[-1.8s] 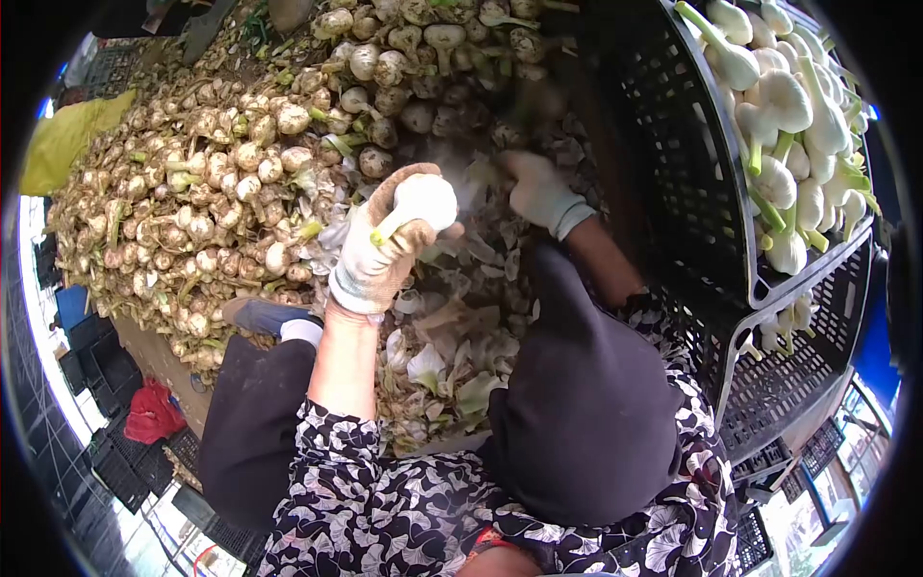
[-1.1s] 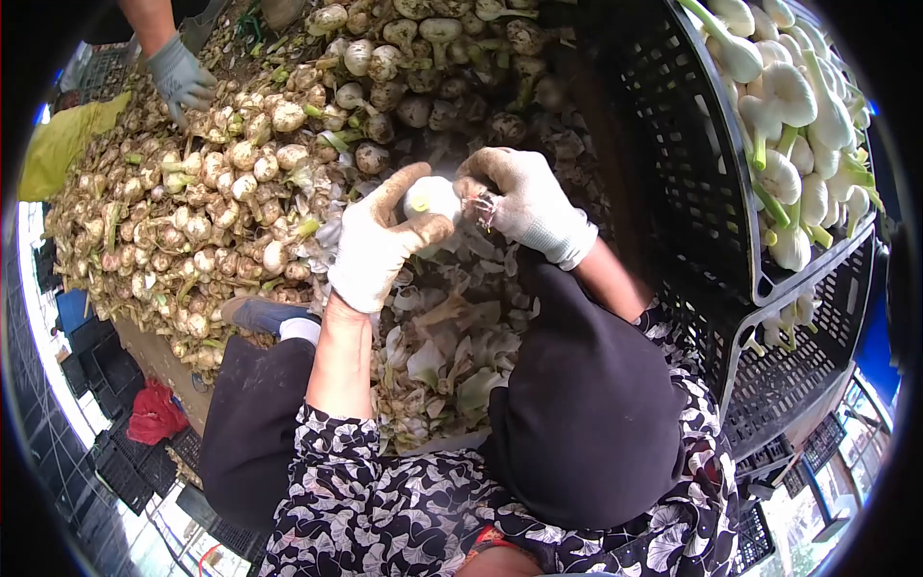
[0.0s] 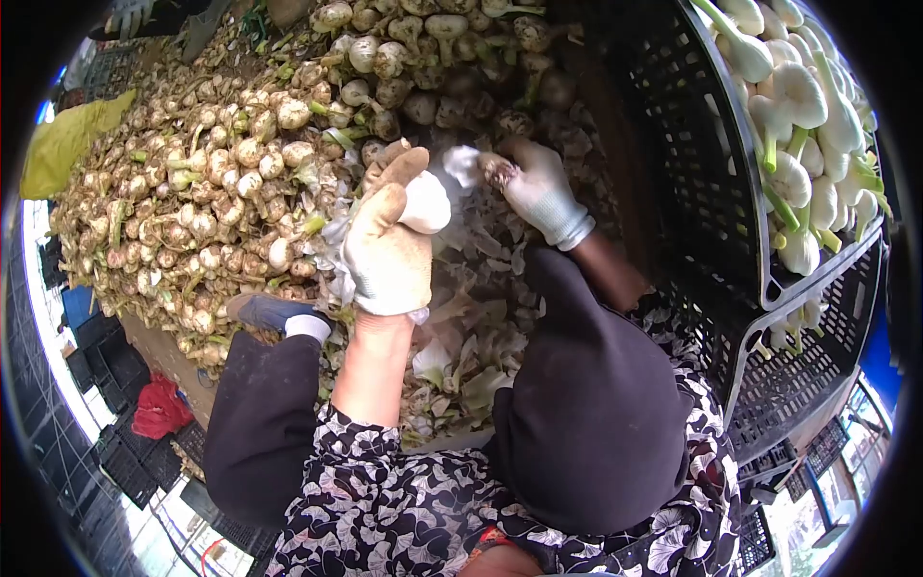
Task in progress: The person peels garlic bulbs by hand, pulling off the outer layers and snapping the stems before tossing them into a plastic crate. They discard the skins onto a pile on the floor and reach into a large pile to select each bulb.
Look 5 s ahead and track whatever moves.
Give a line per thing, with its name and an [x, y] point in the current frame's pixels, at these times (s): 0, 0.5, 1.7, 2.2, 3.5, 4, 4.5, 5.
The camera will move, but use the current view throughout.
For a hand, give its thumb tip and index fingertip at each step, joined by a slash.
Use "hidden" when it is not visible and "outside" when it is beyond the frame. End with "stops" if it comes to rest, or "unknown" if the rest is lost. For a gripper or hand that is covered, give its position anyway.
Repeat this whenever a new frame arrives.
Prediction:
white garlic bulb with short stem: [423, 203] [397, 221] [212, 511] [646, 571] hidden hidden hidden hidden
left hand: [389, 186]/[403, 151] [359, 185]/[374, 131] [166, 526]/[130, 484] outside/[734, 563] [156, 350]/[174, 315] [159, 378]/[171, 338] [148, 458]/[148, 419] [153, 528]/[122, 486]
right hand: [477, 166]/[483, 169] [462, 165]/[455, 157] [425, 563]/[369, 555] [828, 271]/[834, 265] unknown

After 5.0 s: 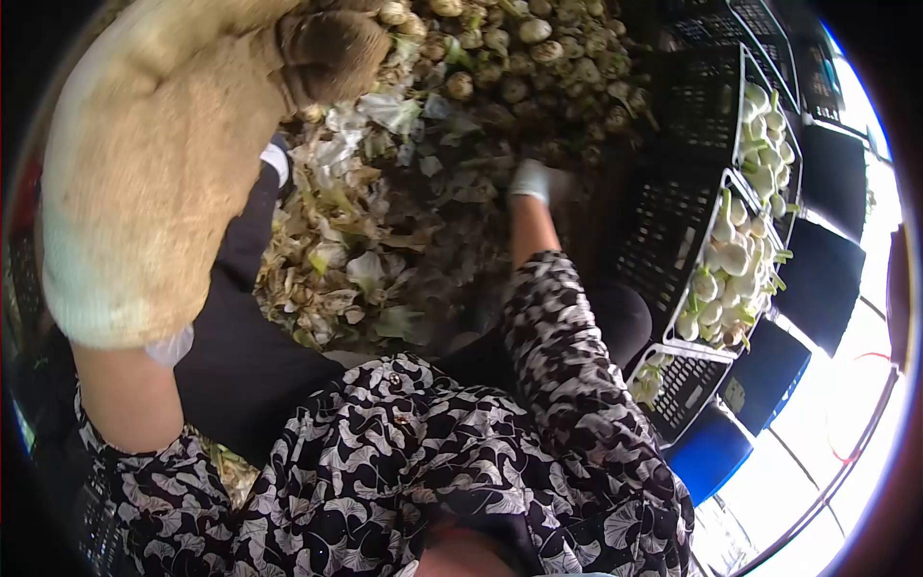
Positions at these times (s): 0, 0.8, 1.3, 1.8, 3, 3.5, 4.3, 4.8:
garlic bulb with thick green stem: hidden [459, 168] [509, 129] [558, 142] [478, 123] [425, 141] [415, 113] [435, 125]
left hand: [342, 83]/outside [477, 151]/[504, 94] [511, 191]/[574, 53] [567, 214]/[583, 57] [471, 69]/[477, 61] [406, 44]/[490, 105] [404, 7]/[453, 59] [456, 48]/[453, 66]
right hand: [538, 153]/[548, 168] [538, 174]/[580, 109] [581, 128]/[533, 117] [595, 162]/[587, 133] [555, 149]/[549, 128] [516, 171]/[545, 124] [498, 150]/[489, 128] [482, 144]/[473, 140]

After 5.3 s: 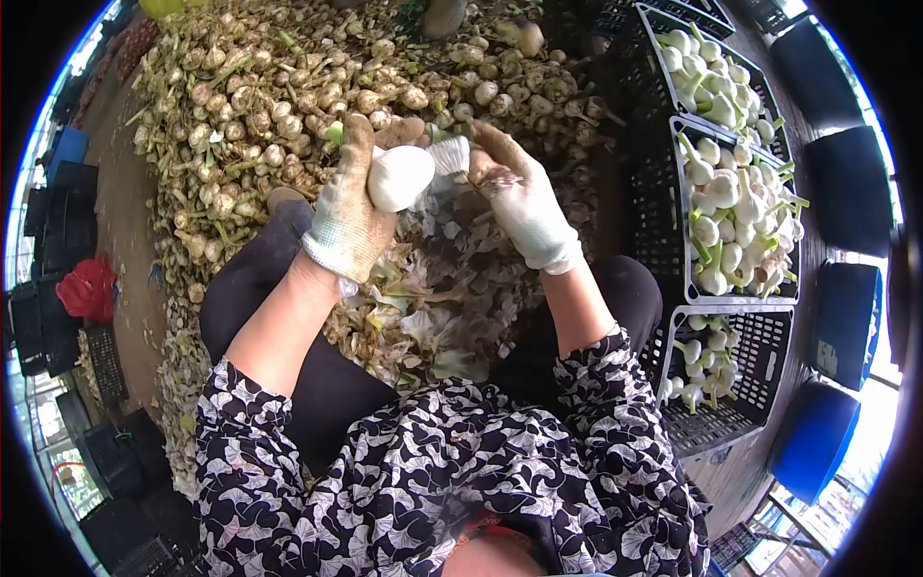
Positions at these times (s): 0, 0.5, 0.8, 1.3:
garlic bulb with thick green stem: [399, 177] [445, 230] [502, 241] [739, 208]
left hand: [353, 124]/[413, 126] [414, 135]/[449, 139] [493, 121]/[567, 138] [535, 83]/[587, 112]
right hand: [468, 157]/[465, 135] [506, 255]/[509, 204] [536, 332]/[529, 297] [761, 220]/[744, 194]

